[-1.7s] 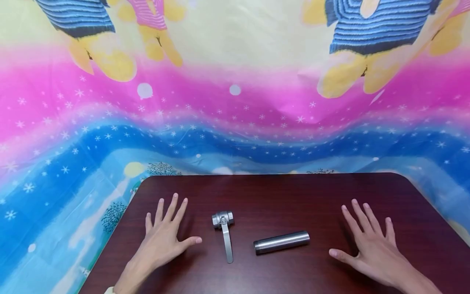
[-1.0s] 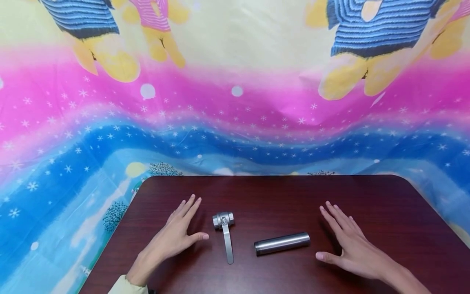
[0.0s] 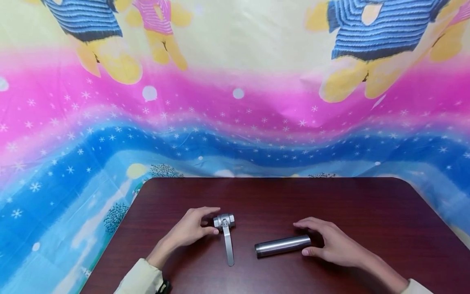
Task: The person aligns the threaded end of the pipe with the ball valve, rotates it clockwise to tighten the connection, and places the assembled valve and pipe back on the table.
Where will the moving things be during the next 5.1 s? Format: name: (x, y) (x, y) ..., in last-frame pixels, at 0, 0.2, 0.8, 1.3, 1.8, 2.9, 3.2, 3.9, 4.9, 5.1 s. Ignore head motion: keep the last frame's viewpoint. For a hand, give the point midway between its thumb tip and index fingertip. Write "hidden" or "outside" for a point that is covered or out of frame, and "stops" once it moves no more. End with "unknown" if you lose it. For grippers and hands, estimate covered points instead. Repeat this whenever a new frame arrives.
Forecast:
steel ball valve with lever handle: (225, 224) (224, 224) (225, 226) (225, 230) (225, 230) (222, 218) (223, 214) (226, 205) (236, 202) (235, 201)
threaded steel pipe: (283, 245) (283, 245) (289, 241) (291, 238) (290, 238) (294, 225) (293, 217) (290, 207) (281, 201) (280, 200)
left hand: (222, 220) (224, 222) (226, 222) (226, 225) (227, 225) (225, 215) (226, 211) (228, 203) (239, 200) (238, 199)
right hand: (300, 239) (296, 242) (300, 242) (301, 240) (297, 240) (303, 225) (305, 216) (303, 207) (294, 201) (293, 200)

